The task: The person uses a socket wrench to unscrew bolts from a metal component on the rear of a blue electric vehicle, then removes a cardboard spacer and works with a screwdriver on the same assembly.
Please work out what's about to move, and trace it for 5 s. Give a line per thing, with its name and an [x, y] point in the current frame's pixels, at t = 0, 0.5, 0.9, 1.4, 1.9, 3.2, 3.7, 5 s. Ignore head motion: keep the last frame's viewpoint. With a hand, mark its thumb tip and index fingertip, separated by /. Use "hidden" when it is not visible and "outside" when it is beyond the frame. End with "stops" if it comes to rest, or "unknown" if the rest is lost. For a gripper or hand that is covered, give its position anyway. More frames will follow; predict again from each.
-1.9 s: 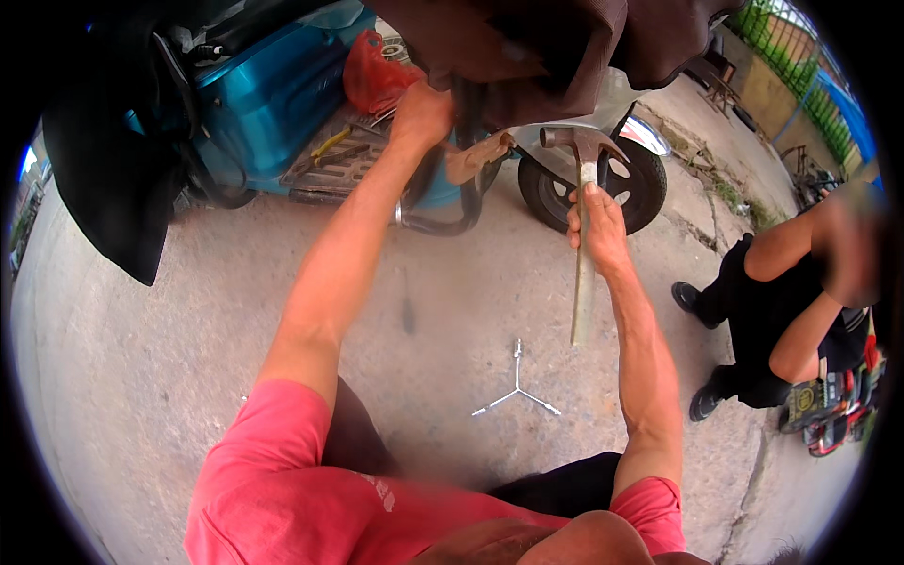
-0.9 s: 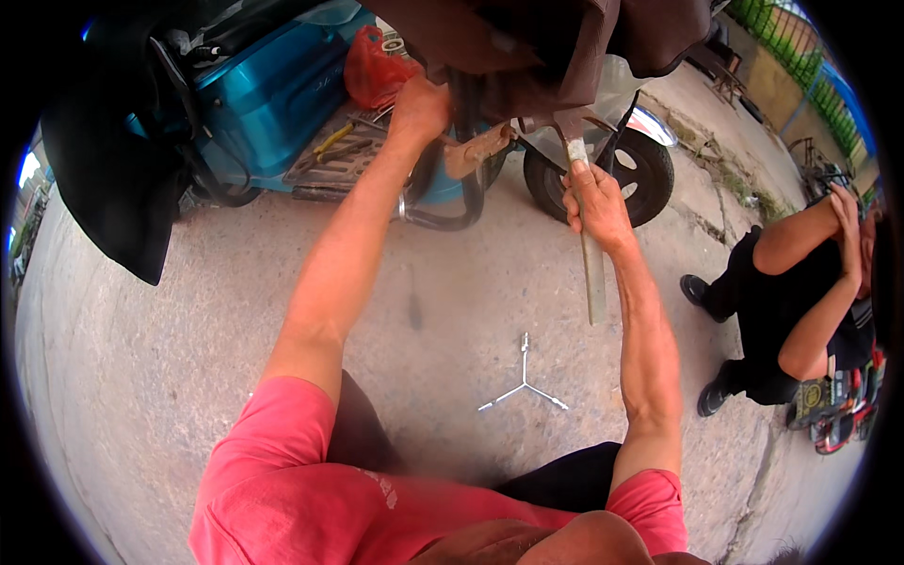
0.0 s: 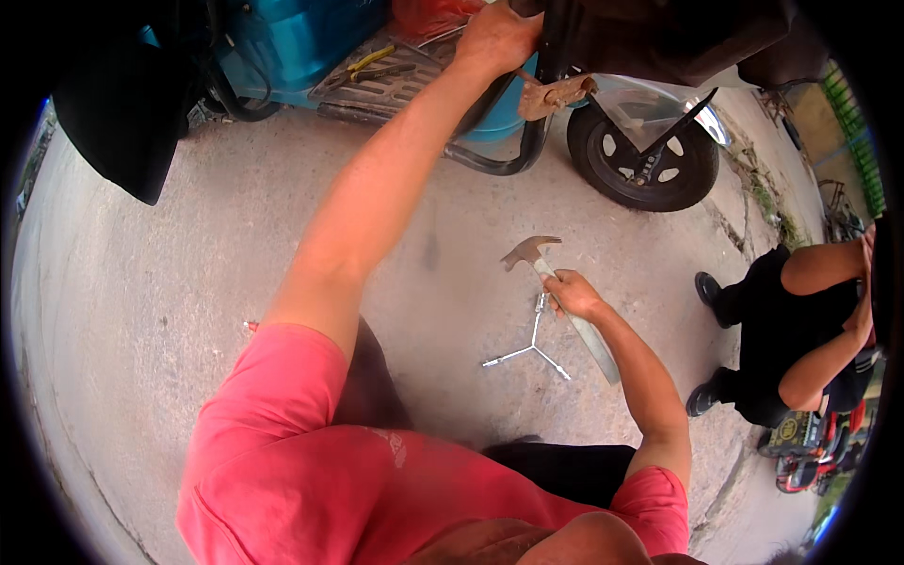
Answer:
claw hammer with pale handle: [565, 299] [479, 352] stops
chrome Y-shaped socket wrench: [534, 346] [533, 344] [534, 346] [555, 303] [607, 231] [628, 182] [638, 189] [681, 233]
left hand: [553, 17]/[515, 23] [532, 18]/[531, 15] [540, 11]/[530, 15] outside [547, 5]/outside [546, 5]/[528, 14] [540, 17]/[514, 13] [590, 326]/[587, 274]
right hand: [543, 276]/[549, 292] [504, 335]/[511, 328] [536, 357]/[542, 345] [557, 314]/[565, 306] [610, 211]/[601, 239] [633, 155]/[611, 144] [631, 153]/[605, 144] [645, 148]/[595, 132]

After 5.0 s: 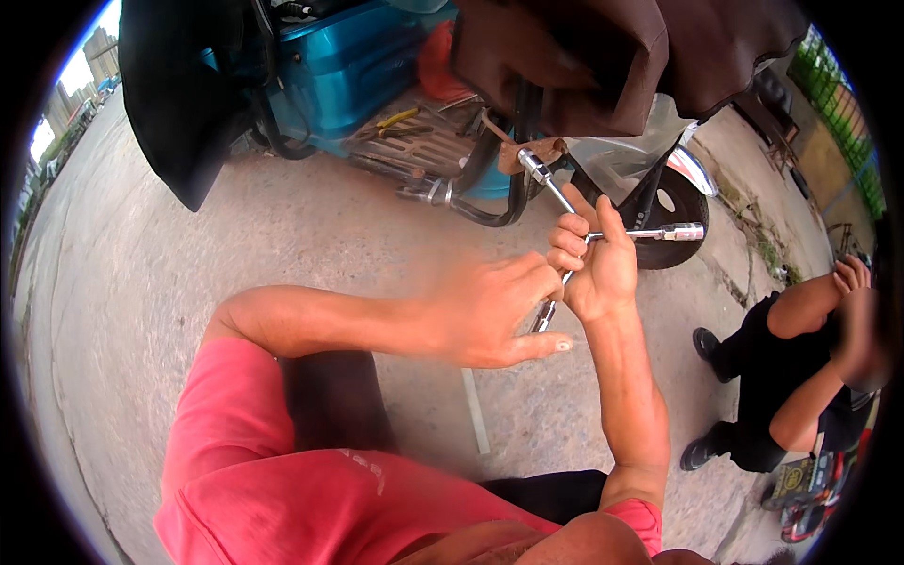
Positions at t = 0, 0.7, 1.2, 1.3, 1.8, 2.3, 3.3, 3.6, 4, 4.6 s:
chrome Y-shaped socket wrench: [588, 236] [591, 237] [598, 233] [600, 234] [599, 235] [600, 233] [599, 224] [593, 230] [595, 227] [614, 232]
left hand: [550, 341]/[548, 297] [570, 304]/[569, 319] [589, 334]/[588, 300] [594, 337]/[594, 305] [592, 346]/[587, 319] [637, 318]/[637, 279] [681, 233]/[662, 218] [534, 123]/[511, 120] [503, 91]/[491, 83] [497, 36]/[507, 41]
right hand: [606, 196]/[565, 184] [649, 220]/[665, 203] [655, 223]/[654, 238] [654, 229]/[648, 246] [651, 231]/[641, 252] [630, 250]/[621, 263] [579, 258]/[553, 281] [590, 199]/[560, 215] [589, 209]/[561, 215] [607, 221]/[600, 218]

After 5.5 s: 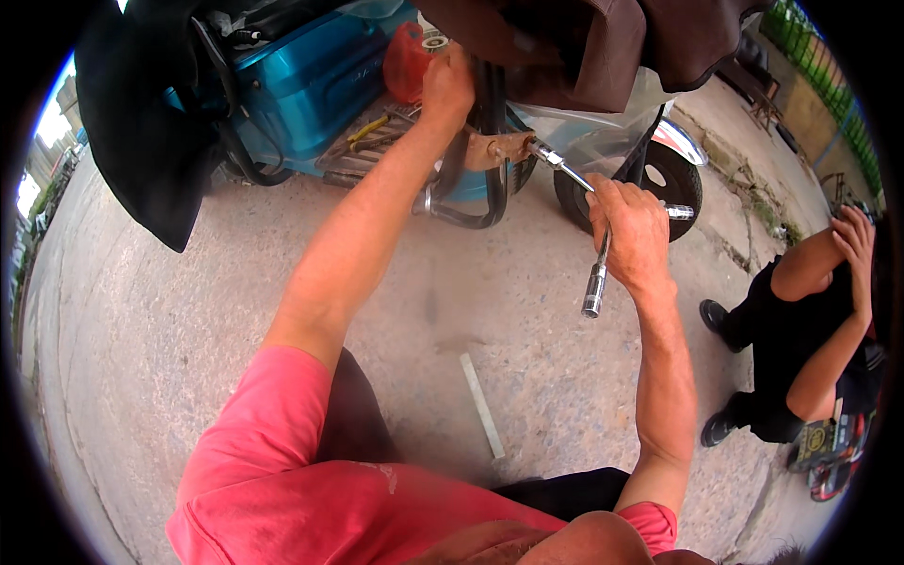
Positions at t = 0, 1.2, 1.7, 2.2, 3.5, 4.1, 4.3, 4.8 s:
chrome Y-shaped socket wrench: [616, 209] [615, 205] [605, 216] [609, 214] [609, 213] [631, 237] [623, 231] [614, 212]
right hand: [597, 204]/[595, 182] [593, 181]/[594, 175] [597, 182]/[567, 195] [603, 217]/[595, 223] [614, 179]/[582, 184] [619, 218]/[605, 207] [610, 214]/[599, 198] [599, 209]/[586, 174]

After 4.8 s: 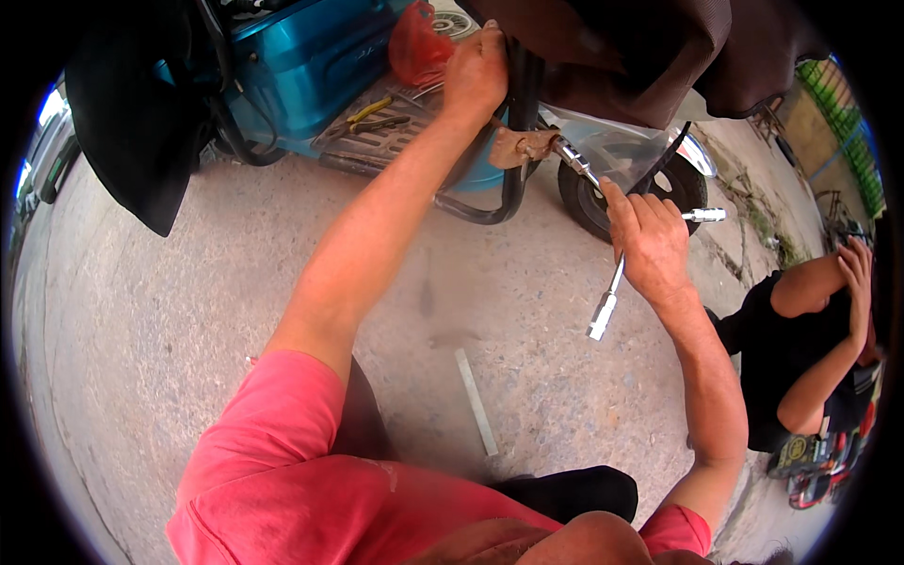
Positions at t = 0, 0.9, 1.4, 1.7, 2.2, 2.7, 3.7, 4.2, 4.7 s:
chrome Y-shaped socket wrench: [633, 222] [632, 222] [632, 222] [638, 216] [637, 210] [635, 210] [635, 259] [625, 235] [626, 229]
right hand: [617, 216]/[609, 180] [624, 202]/[605, 191] [618, 209]/[613, 189] [621, 210]/[611, 175] [622, 207]/[603, 173] [613, 206]/[597, 171] [624, 246]/[617, 221] [604, 229]/[590, 189] [600, 220]/[587, 181]

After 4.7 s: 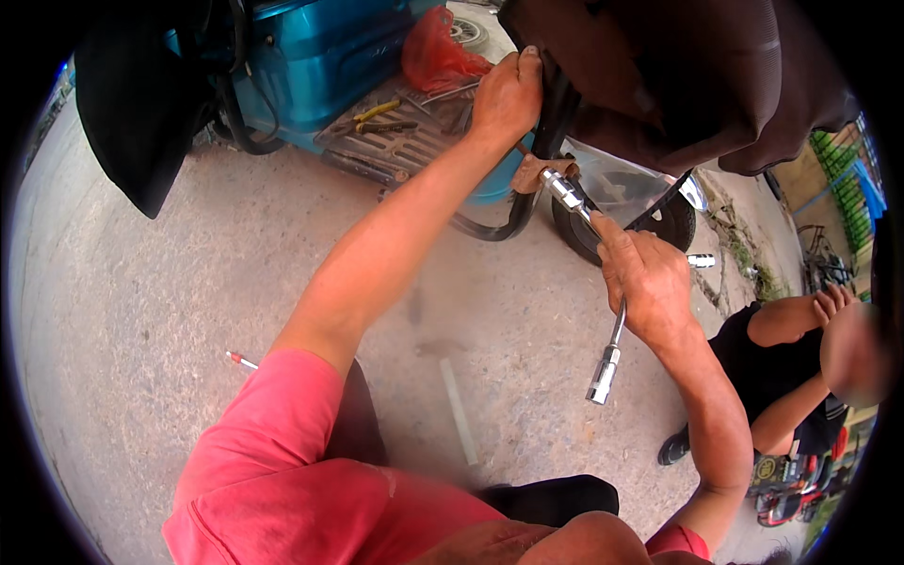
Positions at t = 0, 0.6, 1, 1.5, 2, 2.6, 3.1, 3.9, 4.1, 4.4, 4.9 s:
chrome Y-shaped socket wrench: [631, 263] [617, 268] [626, 277] [625, 276] [625, 263] [625, 263] [573, 297] [538, 362] [530, 382] [519, 389] [519, 389]
left hand: [532, 56]/[526, 67] [531, 54]/[527, 68] [536, 56]/[529, 71] [534, 56]/[527, 69] [534, 58]/[526, 73] [533, 57]/[527, 70] [515, 51]/[521, 64] [528, 71]/[523, 83] [505, 100]/[508, 108] [499, 100]/[504, 104] [487, 94]/[497, 109]
right hand: [608, 252]/[601, 215] [609, 238]/[587, 230] [619, 258]/[603, 243] [607, 255]/[602, 223] [615, 254]/[592, 217] [606, 242]/[601, 218] [557, 274]/[557, 253] [535, 367]/[528, 360] [528, 384]/[524, 380] [509, 347]/[511, 342] [551, 183]/[530, 186]

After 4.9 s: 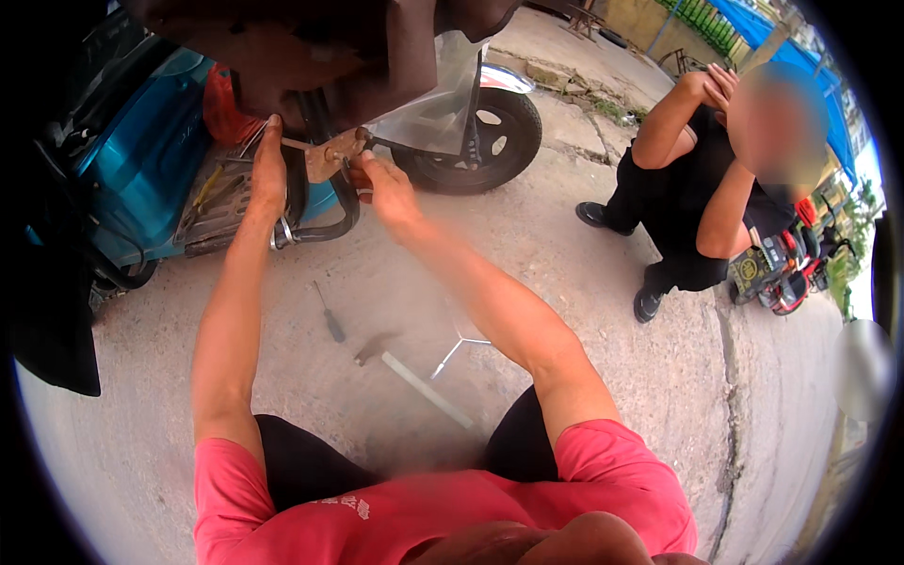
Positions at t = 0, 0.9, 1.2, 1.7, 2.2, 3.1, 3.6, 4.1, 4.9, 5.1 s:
right hand: [361, 154]/[350, 167] [321, 203]/[333, 186] [327, 201]/[343, 184] [326, 204]/[342, 183] [328, 203]/[345, 183] [341, 193]/[351, 166] [331, 200]/[349, 181] [331, 202]/[350, 183] [341, 194]/[351, 165] [340, 194]/[352, 166]

